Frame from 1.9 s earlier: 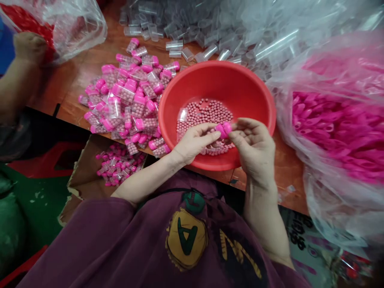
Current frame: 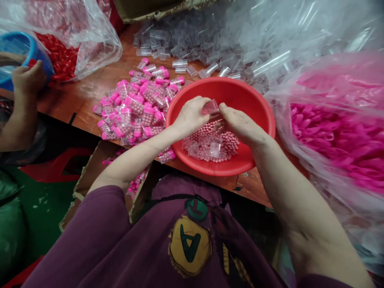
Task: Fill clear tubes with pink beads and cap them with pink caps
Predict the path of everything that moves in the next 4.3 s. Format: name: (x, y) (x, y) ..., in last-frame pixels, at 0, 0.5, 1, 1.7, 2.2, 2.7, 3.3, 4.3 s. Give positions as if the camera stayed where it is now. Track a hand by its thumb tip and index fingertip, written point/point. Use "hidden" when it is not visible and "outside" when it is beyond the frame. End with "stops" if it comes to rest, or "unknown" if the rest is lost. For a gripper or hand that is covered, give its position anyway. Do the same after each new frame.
clear plastic tube: (211, 108) (202, 120) (242, 134) (219, 133) (217, 136) (220, 143) (223, 138) (220, 137)
pink plastic cap: hidden hidden hidden hidden hidden (307, 125) (276, 125) (228, 135)
left hand: (208, 113)/(212, 107) (199, 119)/(200, 123) (237, 141)/(241, 138) (220, 132)/(225, 132) (219, 128)/(224, 131) (230, 134)/(228, 137) (230, 135)/(231, 133) (228, 136)/(230, 136)
right hand: (213, 105)/(210, 119) (247, 128)/(249, 124) (266, 131)/(258, 126) (224, 136)/(219, 127) (224, 141)/(226, 138) (302, 121)/(299, 120) (274, 125)/(276, 120) (231, 141)/(224, 132)

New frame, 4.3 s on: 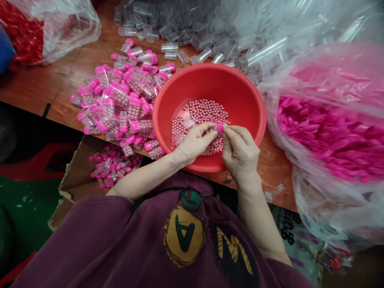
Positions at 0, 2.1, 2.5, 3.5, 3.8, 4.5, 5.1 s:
clear plastic tube: hidden (206, 115) (199, 104) (226, 120) (214, 128) (208, 130) (205, 127)
pink plastic cap: hidden hidden hidden hidden (234, 114) (224, 120) (226, 122)
left hand: (221, 130)/(222, 130) (212, 122)/(210, 119) (196, 106)/(199, 105) (228, 127)/(232, 125) (217, 126)/(221, 127) (210, 127)/(216, 126) (206, 125)/(213, 121)
right hand: (223, 135)/(216, 126) (208, 122)/(202, 123) (218, 128)/(207, 123) unknown

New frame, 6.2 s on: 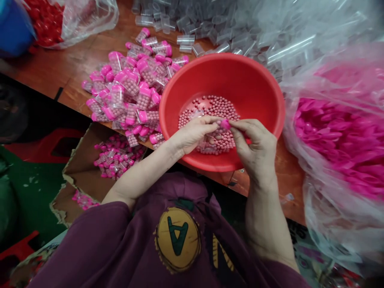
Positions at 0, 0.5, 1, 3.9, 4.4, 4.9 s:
pink plastic cap: (225, 124) (227, 116) (217, 120) hidden hidden hidden
left hand: (223, 124)/(225, 124) (226, 120)/(226, 118) (222, 122)/(221, 121) (191, 112)/(195, 109) (189, 114)/(193, 109) unknown
right hand: (230, 128)/(226, 123) (231, 119)/(229, 116) (223, 134)/(214, 122) unknown

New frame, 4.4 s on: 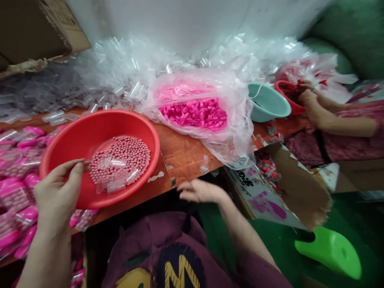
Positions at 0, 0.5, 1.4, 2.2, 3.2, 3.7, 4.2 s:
handful of pink caps: hidden (206, 110) (174, 140) (163, 147) stops
clear plastic tube: hidden hidden hidden hidden (113, 141) (125, 136) (137, 145)
right hand: (179, 191)/(178, 186) (196, 109)/(206, 103) (171, 146)/(172, 133) (119, 162)/(122, 162) (119, 141)/(123, 129) (137, 136)/(133, 137) (168, 128)/(164, 126)

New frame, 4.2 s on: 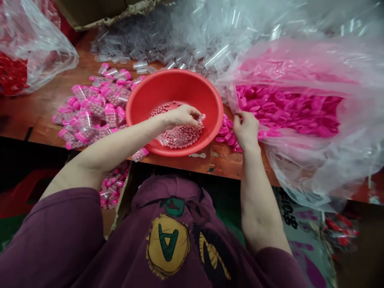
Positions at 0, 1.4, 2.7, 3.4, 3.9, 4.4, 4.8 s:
clear plastic tube: (199, 120) (181, 125) (178, 124) (180, 127) (183, 129) (188, 127) (183, 126)
pink flip-top cap: (239, 118) (182, 116) (179, 115) (186, 116) (190, 118) (191, 118) (184, 119)
left hand: (199, 127)/(201, 123) (185, 121)/(185, 120) (184, 120)/(184, 119) (185, 116)/(185, 119) (188, 114)/(189, 124) (191, 124)/(191, 128) (190, 116)/(188, 125)
right hand: (236, 116)/(232, 112) (190, 121)/(187, 112) (185, 124)/(179, 120) (175, 134)/(183, 106) (179, 136)/(191, 104) (184, 133)/(191, 113) (177, 131)/(182, 115)

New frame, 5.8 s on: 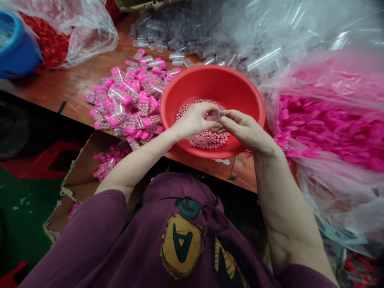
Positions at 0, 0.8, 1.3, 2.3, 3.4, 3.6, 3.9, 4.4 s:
clear plastic tube: (213, 115) (231, 132) (228, 127) (216, 128) (216, 130) (221, 136) (217, 129) (220, 130)
pink flip-top cap: hidden hidden (273, 127) (221, 114) (220, 119) (227, 126) (224, 119) (226, 122)
left hand: (211, 120)/(216, 116) (222, 131)/(228, 133) (230, 134)/(233, 129) (221, 120)/(223, 123) (230, 128)/(225, 126) (237, 135)/(229, 136) (226, 120)/(225, 123) (233, 131)/(226, 123)
right hand: (216, 119)/(213, 115) (268, 137)/(262, 137) (265, 135)/(269, 126) (228, 123)/(227, 118) (229, 122)/(222, 117) (229, 105)/(221, 105) (209, 140)/(224, 109) (214, 138)/(225, 123)

